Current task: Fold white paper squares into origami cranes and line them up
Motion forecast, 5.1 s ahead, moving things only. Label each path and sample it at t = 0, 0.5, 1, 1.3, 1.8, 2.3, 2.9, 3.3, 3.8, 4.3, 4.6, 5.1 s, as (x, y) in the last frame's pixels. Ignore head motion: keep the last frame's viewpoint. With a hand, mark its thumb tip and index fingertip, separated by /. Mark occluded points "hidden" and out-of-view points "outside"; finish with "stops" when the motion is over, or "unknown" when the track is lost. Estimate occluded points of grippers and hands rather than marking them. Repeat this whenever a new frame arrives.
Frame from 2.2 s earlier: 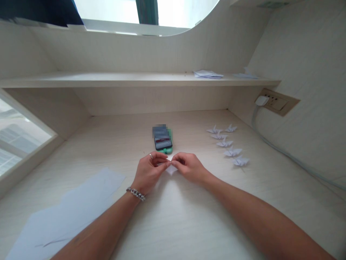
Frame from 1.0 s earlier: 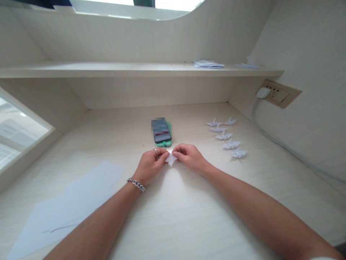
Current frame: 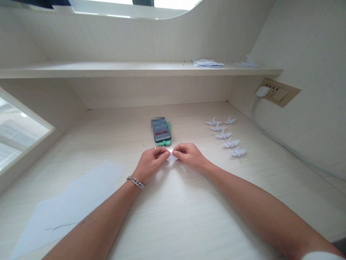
partly folded white origami paper: (171, 156) (170, 156) (166, 150) (167, 149) (170, 152) (170, 154) (170, 155) stops
right hand: (173, 153)/(173, 156) (177, 153)/(175, 155) (171, 151)/(170, 153) (170, 154)/(170, 156) (172, 152)/(174, 149) (170, 153)/(169, 150) (170, 156)/(170, 153) (171, 158)/(171, 156) (171, 157)/(171, 154) stops

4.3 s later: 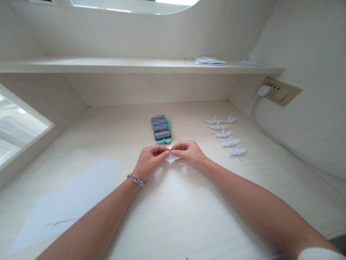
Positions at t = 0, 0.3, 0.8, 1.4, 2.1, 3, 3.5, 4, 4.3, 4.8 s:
partly folded white origami paper: (171, 157) (172, 157) (171, 155) (171, 159) (171, 160) (173, 155) (171, 152) (170, 147) (171, 154) (169, 154)
right hand: (170, 153)/(171, 152) (170, 153)/(170, 151) (170, 154)/(173, 151) (173, 157)/(171, 153) (172, 157)/(172, 152) (177, 152)/(175, 147) (175, 147)/(175, 143) (181, 136)/(178, 140) (171, 152)/(171, 151) (171, 153)/(171, 154)

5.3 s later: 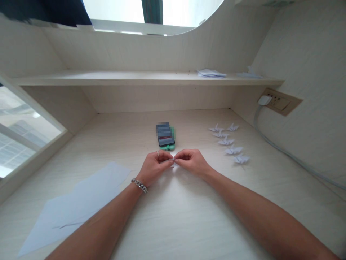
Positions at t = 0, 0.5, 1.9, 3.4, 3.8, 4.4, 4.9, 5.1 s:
partly folded white origami paper: (175, 163) (175, 162) (173, 162) (175, 165) (174, 164) (174, 164) (172, 152) (172, 152)
right hand: (175, 161)/(174, 160) (175, 159)/(174, 159) (175, 161)/(173, 160) (178, 164)/(176, 167) (180, 162)/(175, 164) (177, 163)/(177, 166) (176, 152)/(176, 154) (176, 154)/(175, 155)

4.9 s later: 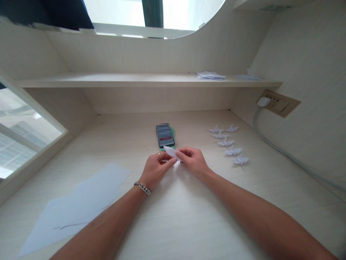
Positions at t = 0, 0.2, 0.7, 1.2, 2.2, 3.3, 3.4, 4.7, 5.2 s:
left hand: (176, 159)/(174, 159) (174, 156)/(173, 158) (175, 158)/(174, 161) (174, 158)/(173, 162) (171, 155)/(171, 154) (173, 156)/(172, 157) (173, 157)/(173, 157) (173, 161)/(182, 155) (176, 158)/(174, 155)

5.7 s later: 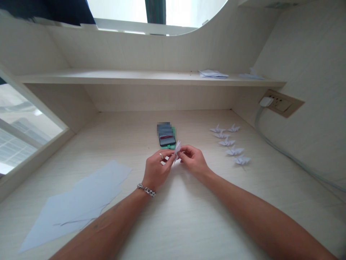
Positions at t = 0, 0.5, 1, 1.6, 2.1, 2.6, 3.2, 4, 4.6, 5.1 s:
partly folded white origami paper: (177, 151) (176, 152) (176, 154) (175, 154) (173, 153) (170, 153) (171, 153) (171, 157) (170, 157) (175, 156)
left hand: (175, 155)/(176, 154) (174, 155)/(174, 153) (175, 155)/(175, 155) (175, 155)/(175, 155) (175, 155)/(173, 156) (173, 152)/(171, 157) (176, 154)/(173, 158) (173, 150)/(170, 157) (157, 140)/(161, 149) (177, 156)/(175, 155)
right hand: (177, 153)/(176, 152) (177, 154)/(175, 154) (177, 155)/(175, 154) (176, 155)/(175, 153) (173, 158)/(176, 162) (172, 159)/(175, 164) (171, 158)/(176, 165) (172, 161)/(178, 166) (173, 162)/(178, 168) (175, 154)/(176, 155)

